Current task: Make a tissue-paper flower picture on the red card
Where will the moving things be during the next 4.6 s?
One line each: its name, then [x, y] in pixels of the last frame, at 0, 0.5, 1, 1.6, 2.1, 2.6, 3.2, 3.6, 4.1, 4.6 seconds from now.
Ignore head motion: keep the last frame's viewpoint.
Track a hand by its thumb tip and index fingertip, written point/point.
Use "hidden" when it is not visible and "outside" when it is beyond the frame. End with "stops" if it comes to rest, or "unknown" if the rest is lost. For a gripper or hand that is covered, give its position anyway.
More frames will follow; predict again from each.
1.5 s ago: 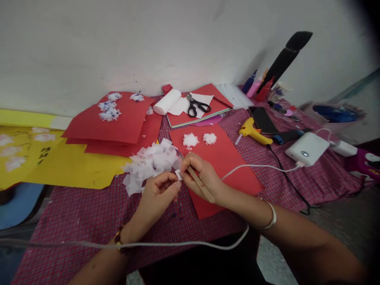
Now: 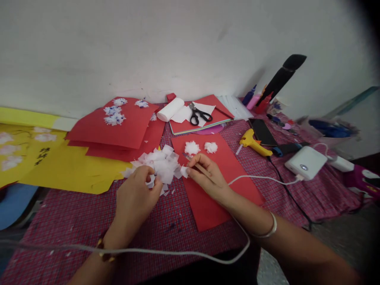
wooden craft stick with purple tip: [202, 170] [198, 184] [196, 188] [197, 186] [198, 183] [198, 184] [195, 186] [198, 180] [198, 181] [203, 168]
small white tissue-paper piece: [184, 171] [175, 180] [175, 181] [176, 182] [177, 182] [176, 181] [176, 184] [178, 183] [178, 179] [187, 171]
left hand: [159, 182]/[157, 182] [177, 185]/[180, 190] [176, 186]/[176, 192] [178, 183]/[177, 188] [179, 184]/[178, 189] [178, 184]/[179, 191] [174, 190]/[174, 196] [176, 188]/[177, 193] [182, 185]/[183, 182] [158, 174]/[158, 177]
right hand: [187, 171]/[192, 169] [184, 181]/[183, 180] [180, 185]/[181, 183] [181, 185]/[182, 182] [182, 185]/[183, 180] [180, 185]/[182, 182] [179, 189]/[180, 184] [181, 184]/[184, 180] [183, 182]/[185, 181] [192, 169]/[192, 167]

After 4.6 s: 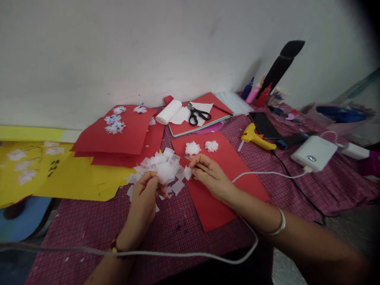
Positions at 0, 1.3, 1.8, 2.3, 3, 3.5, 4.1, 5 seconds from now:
wooden craft stick with purple tip: [204, 169] hidden [214, 180] [224, 184] [224, 175] [209, 167] [207, 167] [210, 166]
small white tissue-paper piece: [188, 173] hidden [191, 182] [185, 173] [177, 176] [190, 181] [187, 180] [181, 179]
left hand: [160, 178]/[160, 180] [124, 180]/[126, 181] [167, 186]/[166, 193] [177, 172]/[177, 176] [172, 172]/[180, 169] [184, 189]/[194, 183] [185, 185]/[188, 186] [181, 177]/[182, 186]

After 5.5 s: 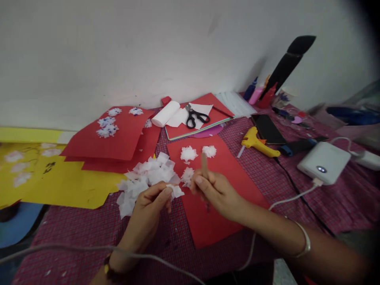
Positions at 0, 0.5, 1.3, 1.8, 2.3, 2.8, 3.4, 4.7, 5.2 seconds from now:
wooden craft stick with purple tip: [205, 176] [194, 186] [197, 180] [198, 178] [191, 184] [189, 188] [193, 181] stops
small white tissue-paper piece: [176, 191] [183, 195] [182, 195] [182, 190] [181, 195] stops
left hand: [170, 187]/[170, 202] [187, 200]/[184, 186] [180, 197]/[183, 204] [177, 193]/[175, 196] [176, 201]/[182, 205] [183, 198]/[180, 205] [177, 202]/[178, 209] [178, 199]/[183, 205] [184, 201]/[185, 204]
right hand: [195, 178]/[193, 192] [187, 196]/[191, 199] [186, 190]/[191, 192] [187, 189]/[191, 187] [180, 200]/[186, 198] [186, 204]/[187, 203] [184, 193]/[187, 196] [188, 198]/[189, 198] [187, 199]/[185, 197]

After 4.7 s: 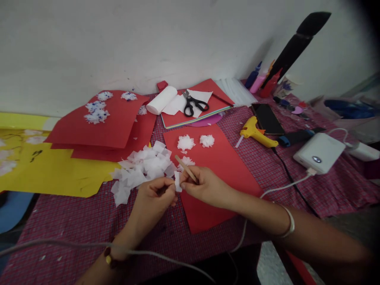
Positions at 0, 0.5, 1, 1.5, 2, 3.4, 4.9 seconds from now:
left hand: [174, 188]/[179, 193] [180, 189]/[181, 192] [181, 190]/[183, 190] [177, 192]/[180, 193] [179, 189]/[183, 195] [178, 189]/[180, 192] [176, 187]/[180, 191]

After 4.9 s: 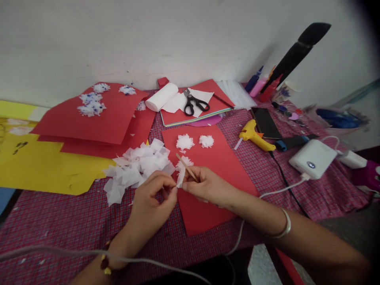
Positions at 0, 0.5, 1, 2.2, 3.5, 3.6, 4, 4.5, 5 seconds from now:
wooden craft stick with purple tip: [190, 172] [189, 173] [188, 175] [189, 173] [209, 157] [209, 157] [207, 155] [207, 159] [209, 155]
small white tissue-paper piece: [180, 178] [180, 187] [179, 188] [176, 188] [186, 187] stops
left hand: [174, 188]/[177, 192] [181, 192]/[182, 196] [177, 192]/[179, 201] [173, 189]/[173, 192] [152, 170]/[149, 170] [153, 171]/[150, 172] [163, 181]/[164, 186] [177, 202]/[185, 209] [177, 201]/[184, 208]
right hand: [180, 187]/[186, 186] [182, 189]/[186, 189] [184, 193]/[185, 192] [179, 190]/[184, 188] [202, 161]/[214, 168] [201, 161]/[211, 169] [196, 153]/[193, 161] [194, 159]/[192, 169] [197, 154]/[190, 161]

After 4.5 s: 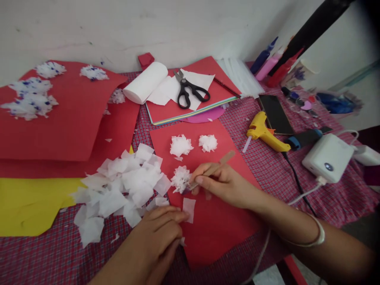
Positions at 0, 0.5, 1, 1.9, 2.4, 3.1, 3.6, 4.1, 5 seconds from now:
wooden craft stick with purple tip: [211, 170] [214, 165] [174, 206] stops
yellow hot glue gun: [266, 135] [266, 135] [260, 127] [327, 167] [264, 206] [257, 215] [261, 216] [258, 214] [258, 216]
left hand: [175, 236]/[186, 243] [176, 239]/[186, 248] [137, 216]/[135, 216] [136, 199]/[137, 198] [137, 202]/[138, 199] [138, 206]/[142, 204] stops
right hand: [195, 177]/[194, 188] [200, 170]/[190, 178] [266, 135]/[262, 116] [374, 190]/[320, 182] [269, 227]/[266, 221] [257, 233]/[267, 233] [264, 236]/[266, 229] [258, 232]/[270, 232] [261, 234]/[270, 235]

